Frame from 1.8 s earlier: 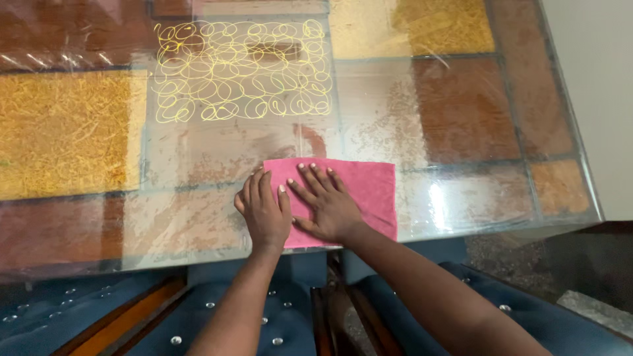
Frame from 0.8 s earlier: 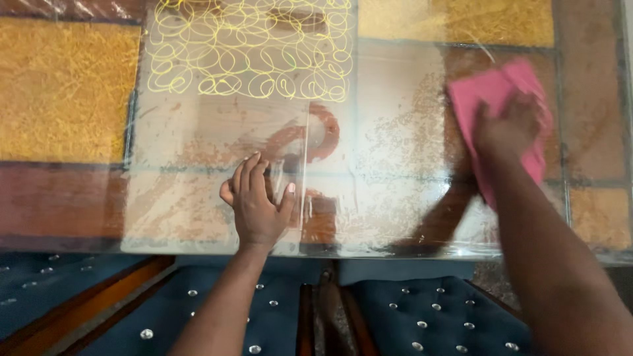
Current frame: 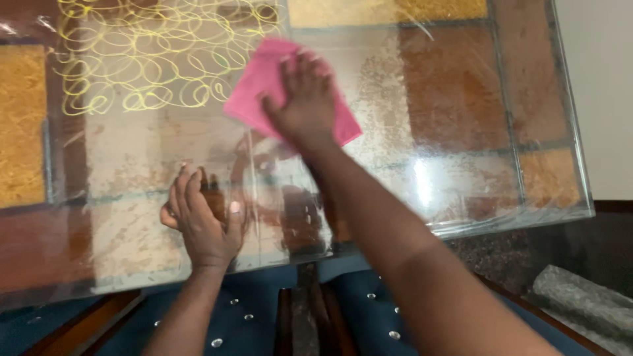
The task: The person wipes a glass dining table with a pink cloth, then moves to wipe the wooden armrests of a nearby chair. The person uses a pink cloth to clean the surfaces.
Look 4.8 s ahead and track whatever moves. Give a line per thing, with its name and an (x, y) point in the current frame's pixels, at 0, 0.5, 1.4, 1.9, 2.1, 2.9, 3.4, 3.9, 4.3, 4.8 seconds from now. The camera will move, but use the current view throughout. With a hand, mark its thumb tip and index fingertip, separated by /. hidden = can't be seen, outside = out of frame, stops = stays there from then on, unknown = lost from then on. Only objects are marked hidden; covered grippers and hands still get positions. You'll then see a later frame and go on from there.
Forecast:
pink cloth: (292, 99) (480, 165) (528, 157) (561, 176) (553, 156) (532, 58) outside outside outside (551, 12)
left hand: (237, 198)/(198, 171) (247, 202)/(216, 173) (422, 181)/(404, 155) (469, 160)/(428, 146) (461, 153)/(422, 150) (514, 87)/(490, 88) (461, 33)/(443, 45) (447, 11)/(440, 29) (444, 15)/(438, 31) (448, 16)/(439, 37)
right hand: (264, 94)/(286, 56) (467, 143)/(505, 128) (514, 151)/(535, 117) (542, 195)/(543, 152) (534, 175)/(527, 133) (516, 93)/(493, 59) (469, 24)/outside outside outside (550, 40)/(528, 11)

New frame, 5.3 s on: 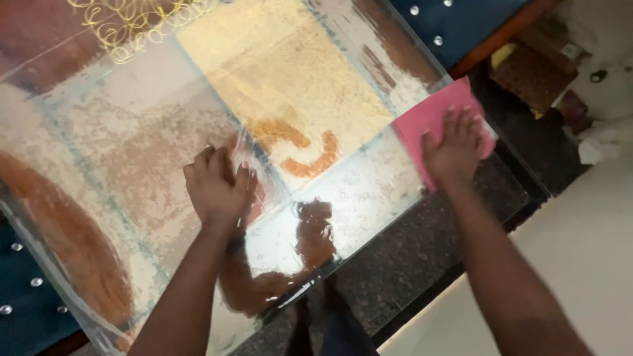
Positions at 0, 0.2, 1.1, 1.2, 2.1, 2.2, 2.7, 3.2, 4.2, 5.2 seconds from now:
pink cloth: (445, 131) (442, 118) (196, 44) (221, 17) (206, 98) (167, 90) (119, 6) outside (129, 127) outside
left hand: (244, 168)/(223, 149) (220, 160)/(212, 138) (189, 143)/(150, 132) (188, 141)/(151, 131) (182, 146)/(141, 135) (176, 145)/(142, 133) (177, 144)/(149, 133) (177, 143)/(148, 133) (64, 158)/(40, 150) (76, 141)/(28, 130)
right hand: (427, 128)/(454, 104) (410, 105)/(440, 83) (166, 49)/(174, 13) (194, 15)/outside (160, 131)/(157, 90) (117, 121)/(107, 82) (80, 17)/outside outside (99, 152)/(92, 108) outside

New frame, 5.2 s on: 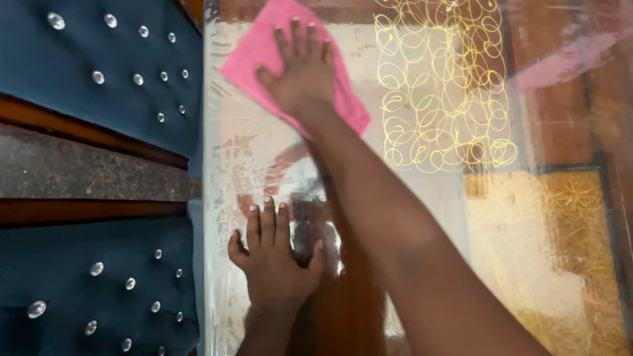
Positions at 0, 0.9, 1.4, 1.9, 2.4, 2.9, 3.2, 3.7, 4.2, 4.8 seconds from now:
pink cloth: (295, 71) (586, 225) (389, 310) (309, 155) (378, 22) (618, 83) outside (512, 245) (376, 299) (431, 204)
left hand: (316, 244)/(280, 205) (318, 244)/(280, 204) (313, 248)/(287, 206) (304, 241)/(278, 204) (312, 241)/(284, 203) (310, 240)/(285, 204) (312, 238)/(286, 203) (317, 243)/(285, 208) (313, 248)/(275, 211) (315, 253)/(279, 216)
right hand: (258, 67)/(279, 23) (570, 195)/(614, 184) (352, 292)/(389, 257) (267, 158)/(284, 110) (340, 10)/outside (598, 60)/outside outside (479, 221)/(521, 195) (323, 305)/(342, 256) (394, 186)/(431, 155)

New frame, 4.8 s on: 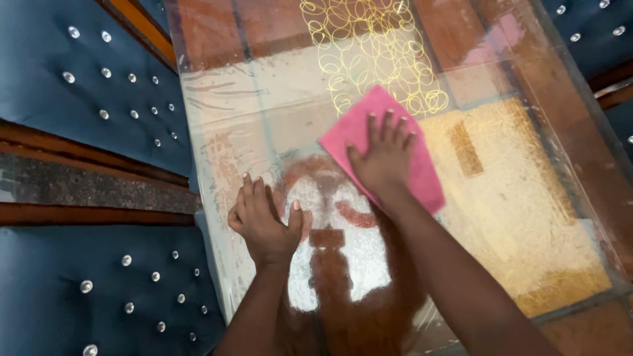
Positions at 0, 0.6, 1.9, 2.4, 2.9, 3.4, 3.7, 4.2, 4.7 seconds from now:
pink cloth: (384, 150) (333, 190) (353, 216) outside outside outside outside outside outside
left hand: (296, 203)/(261, 180) (298, 207)/(276, 186) (267, 318)/(234, 296) (260, 329)/(243, 304) outside (594, 351)/(560, 304) (621, 343)/(572, 307) (611, 314)/(578, 307) (618, 313)/(591, 306)
right hand: (350, 142)/(374, 112) (294, 199)/(303, 157) (311, 218)/(331, 181) outside outside/(534, 328) outside outside outside outside

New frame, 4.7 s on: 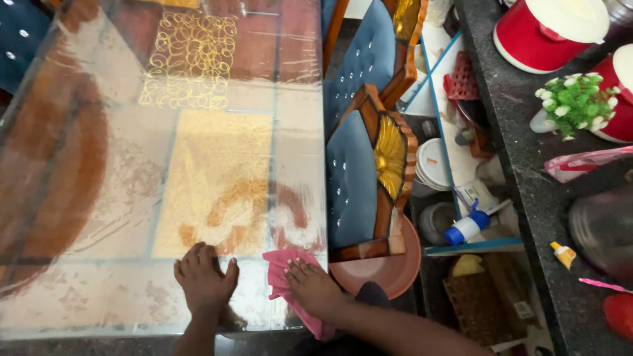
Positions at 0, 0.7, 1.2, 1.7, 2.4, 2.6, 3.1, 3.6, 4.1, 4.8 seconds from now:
pink cloth: (300, 287) (298, 282) (297, 284) (300, 282) (299, 278) (298, 278) (285, 238) (331, 201) (371, 189) (379, 195)
left hand: (233, 262)/(213, 249) (234, 261)/(212, 250) (234, 261)/(213, 248) (233, 260)/(210, 247) (233, 258)/(211, 245) (234, 259)/(211, 246) (276, 239)/(273, 233) (340, 220)/(331, 215) (374, 174)/(361, 157) (410, 217)/(408, 201)
right hand: (294, 292)/(289, 270) (289, 296)/(289, 270) (288, 297)/(289, 272) (292, 301)/(295, 296) (310, 316)/(297, 294) (288, 295)/(293, 275) (297, 235)/(287, 222) (348, 182)/(338, 154) (385, 154)/(374, 121) (416, 97)/(407, 89)

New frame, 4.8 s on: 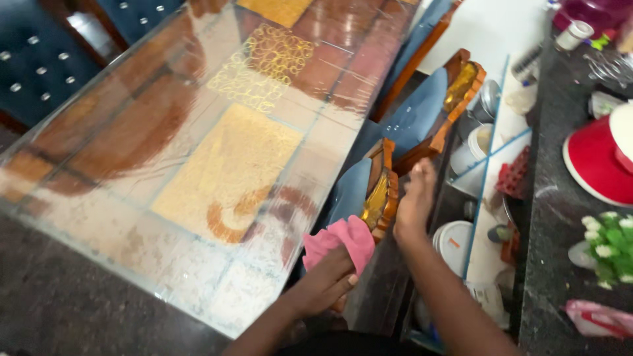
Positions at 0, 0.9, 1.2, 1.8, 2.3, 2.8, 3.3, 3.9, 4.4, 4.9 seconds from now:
pink cloth: (339, 244) (377, 157) (382, 177) (363, 236) (334, 278) (363, 246) (391, 208) (389, 163) (381, 174) (359, 250)
left hand: (357, 279)/(365, 263) (398, 158)/(396, 167) (399, 193)/(405, 195) (366, 283)/(372, 272) (326, 337)/(341, 306) (405, 295)/(399, 239) (427, 184)/(400, 160) (402, 145)/(397, 129) (397, 156)/(404, 137) (371, 258)/(364, 217)
right hand: (418, 168)/(419, 158) (411, 183)/(384, 186) (427, 200)/(408, 193) (440, 241)/(428, 227) (421, 202)/(405, 187) (436, 163)/(396, 172) (458, 181)/(398, 176) (416, 191)/(402, 182) (417, 188)/(397, 184) (425, 187)/(397, 183)

